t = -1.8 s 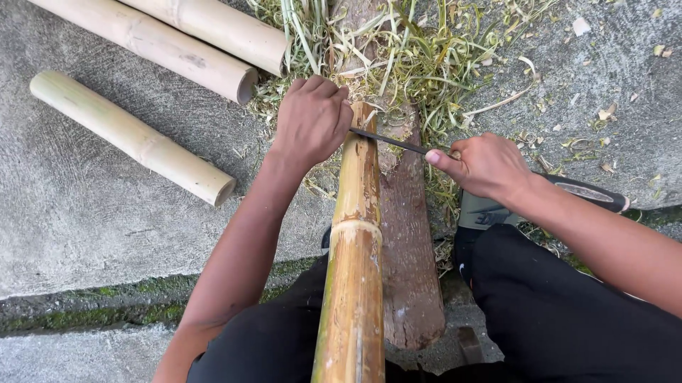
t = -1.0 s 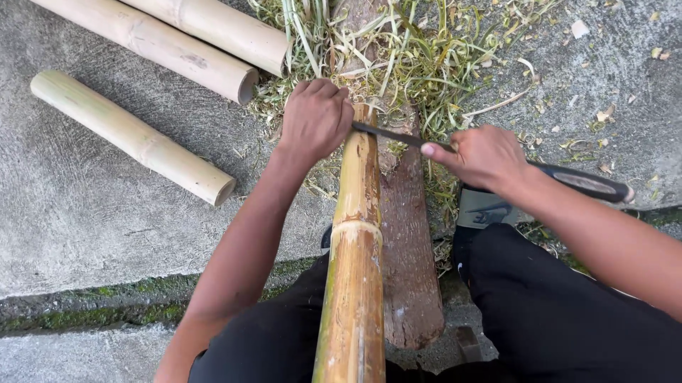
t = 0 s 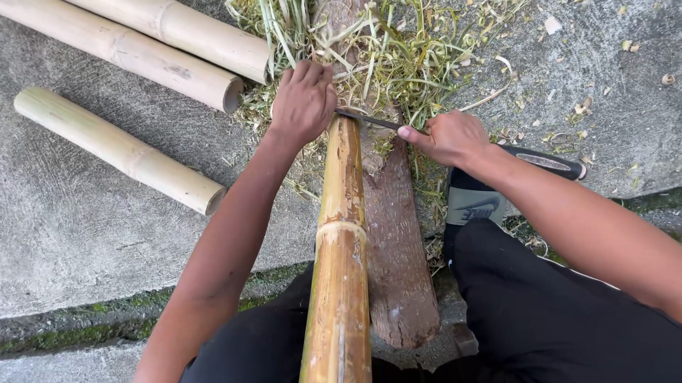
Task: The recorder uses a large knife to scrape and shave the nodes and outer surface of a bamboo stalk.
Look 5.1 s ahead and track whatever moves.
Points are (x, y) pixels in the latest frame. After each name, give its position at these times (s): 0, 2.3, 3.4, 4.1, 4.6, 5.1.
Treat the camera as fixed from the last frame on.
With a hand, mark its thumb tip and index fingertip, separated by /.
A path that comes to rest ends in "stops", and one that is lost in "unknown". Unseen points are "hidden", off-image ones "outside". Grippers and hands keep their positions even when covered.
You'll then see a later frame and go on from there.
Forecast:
long yellow-green bamboo stalk: (340, 266) hidden outside outside outside outside
large knife with black handle: (416, 131) (513, 71) (314, 263) (336, 250) (337, 254) (328, 252)
right hand: (401, 134)/(445, 152) (517, 134)/(528, 112) (334, 284)/(349, 287) (345, 289)/(356, 273) (338, 282)/(357, 271) (320, 268)/(349, 265)

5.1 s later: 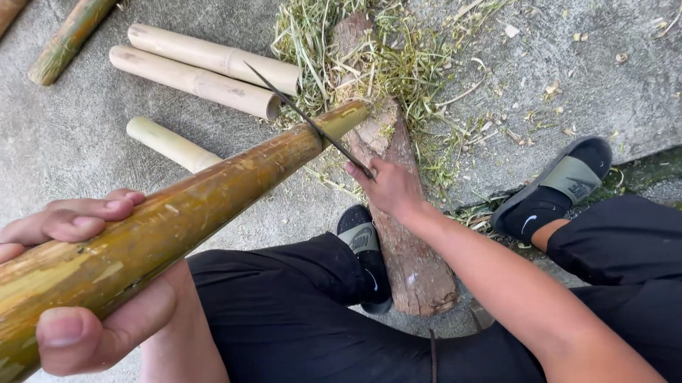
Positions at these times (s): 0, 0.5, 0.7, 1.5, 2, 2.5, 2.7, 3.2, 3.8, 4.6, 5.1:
long yellow-green bamboo stalk: (176, 221) (176, 213) (176, 214) (175, 214) (175, 216) (162, 218) (160, 222) (161, 227) (142, 239) (150, 235) (146, 229)
large knife with black handle: (357, 164) (365, 159) (375, 156) (383, 159) (351, 163) (340, 156) (350, 156) (359, 150) (375, 154) (378, 150) (368, 145)
left hand: (58, 315)/(13, 236) (52, 307)/(20, 226) (56, 304)/(22, 226) (62, 299)/(26, 229) (62, 297)/(18, 232) (68, 280)/(1, 236) (64, 285)/outside (80, 282)/(14, 238) (68, 294)/outside (75, 299)/(11, 243) (59, 289)/outside
right hand: (351, 168)/(375, 184) (364, 173)/(373, 174) (375, 170)/(385, 174) (378, 171)/(386, 169) (353, 173)/(366, 177) (345, 170)/(358, 172) (349, 170)/(360, 174) (359, 168)/(371, 164) (376, 172)/(389, 177) (380, 168)/(392, 173) (372, 162)/(382, 166)

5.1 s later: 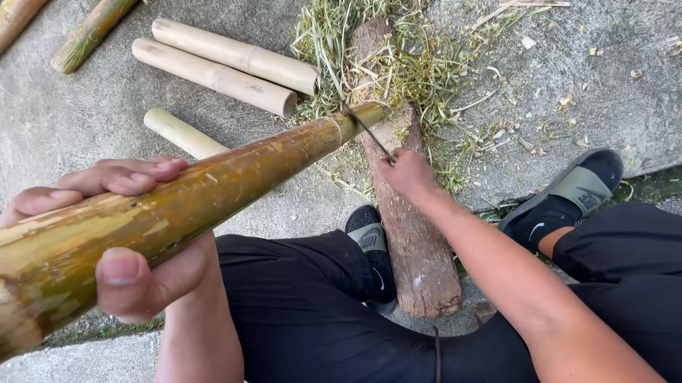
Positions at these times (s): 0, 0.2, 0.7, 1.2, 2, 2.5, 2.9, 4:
long yellow-green bamboo stalk: (186, 202) (186, 203) (178, 203) (179, 202) (168, 200) (166, 189) (153, 195) (151, 199)
large knife with black handle: (382, 149) (402, 154) (404, 156) (395, 154) (398, 163) (395, 159) (403, 161) (369, 185)
left hand: (112, 248)/(50, 197) (118, 243)/(61, 195) (116, 234)/(52, 191) (116, 232)/(52, 189) (90, 217)/(22, 177) (68, 206)/(26, 170) (59, 214)/(3, 171) (59, 222)/outside
right hand: (384, 166)/(394, 170) (396, 171)/(405, 177) (399, 175)/(414, 184) (397, 176)/(406, 182) (396, 184)/(409, 193) (394, 180)/(409, 185) (403, 184)/(413, 194) (364, 200)/(386, 212)

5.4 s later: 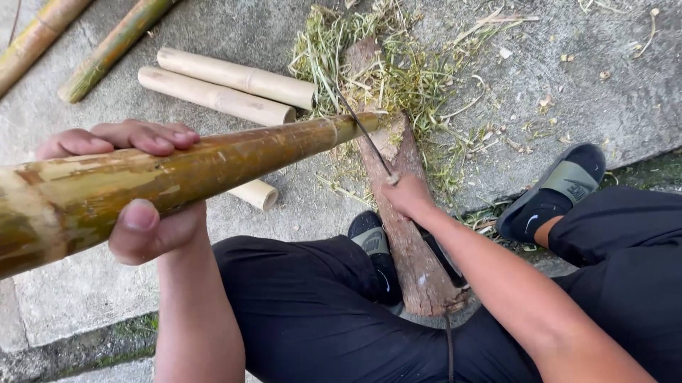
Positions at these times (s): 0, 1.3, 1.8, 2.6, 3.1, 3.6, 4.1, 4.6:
long yellow-green bamboo stalk: (181, 174) (173, 174) (171, 174) (173, 144) (178, 129) (158, 132) (145, 127) (147, 122)
large knife with black handle: (383, 163) (374, 163) (387, 165) (384, 159) (377, 169) (394, 172) (388, 164) (385, 169)
left hand: (139, 196)/(87, 146) (148, 186)/(90, 138) (148, 186)/(92, 139) (281, 150)/(240, 107) (250, 145)/(215, 97) (248, 146)/(212, 97) (248, 145)/(211, 96) (238, 139)/(207, 94)

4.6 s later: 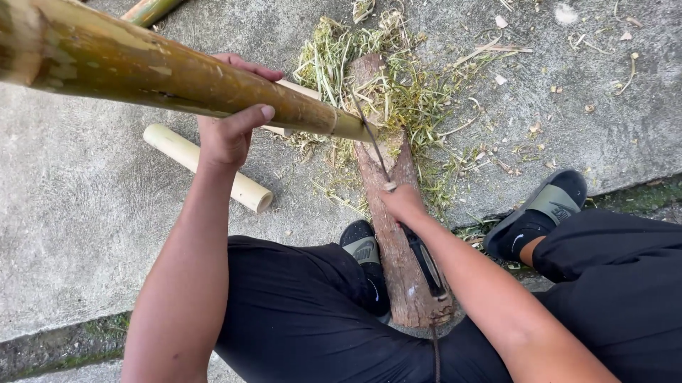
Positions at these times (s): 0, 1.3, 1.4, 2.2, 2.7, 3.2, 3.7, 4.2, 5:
long yellow-green bamboo stalk: (186, 82) (171, 89) (174, 83) (178, 84) (197, 68) (227, 70) (238, 76) (240, 89) (229, 80)
large knife with black handle: (385, 172) (392, 182) (388, 177) (378, 169) (395, 167) (396, 163) (398, 163) (387, 160) (373, 159)
left hand: (267, 110)/(243, 66) (235, 113)/(215, 66) (238, 112)/(217, 66) (241, 115)/(213, 62) (267, 106)/(237, 49) (283, 99)/(252, 46) (274, 96)/(237, 45) (199, 56)/(131, 14) (207, 55)/(154, 14)
right hand: (384, 197)/(390, 207) (387, 203)/(390, 208) (385, 201)/(387, 205) (374, 189)/(381, 195) (394, 189)/(405, 199) (396, 184)/(407, 195) (395, 181)/(405, 196) (378, 176)/(389, 189) (370, 180)/(376, 186)

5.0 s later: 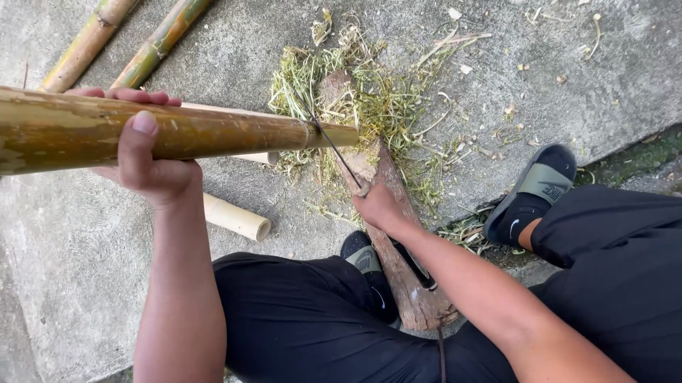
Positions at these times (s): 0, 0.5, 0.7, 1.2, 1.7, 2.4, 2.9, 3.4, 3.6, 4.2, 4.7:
large knife with black handle: (353, 177) (348, 171) (357, 172) (350, 170) (366, 175) (350, 167) (351, 172) (372, 180) (367, 164) (357, 170) (366, 173)
right hand: (353, 198)/(361, 202) (354, 197)/(362, 202) (358, 195)/(368, 195) (357, 194)/(362, 200) (362, 196)/(368, 200) (356, 189)/(363, 193) (353, 191)/(361, 199) (366, 197)/(372, 201) (365, 190)/(371, 198) (359, 189)/(366, 198) (364, 190)/(368, 196)

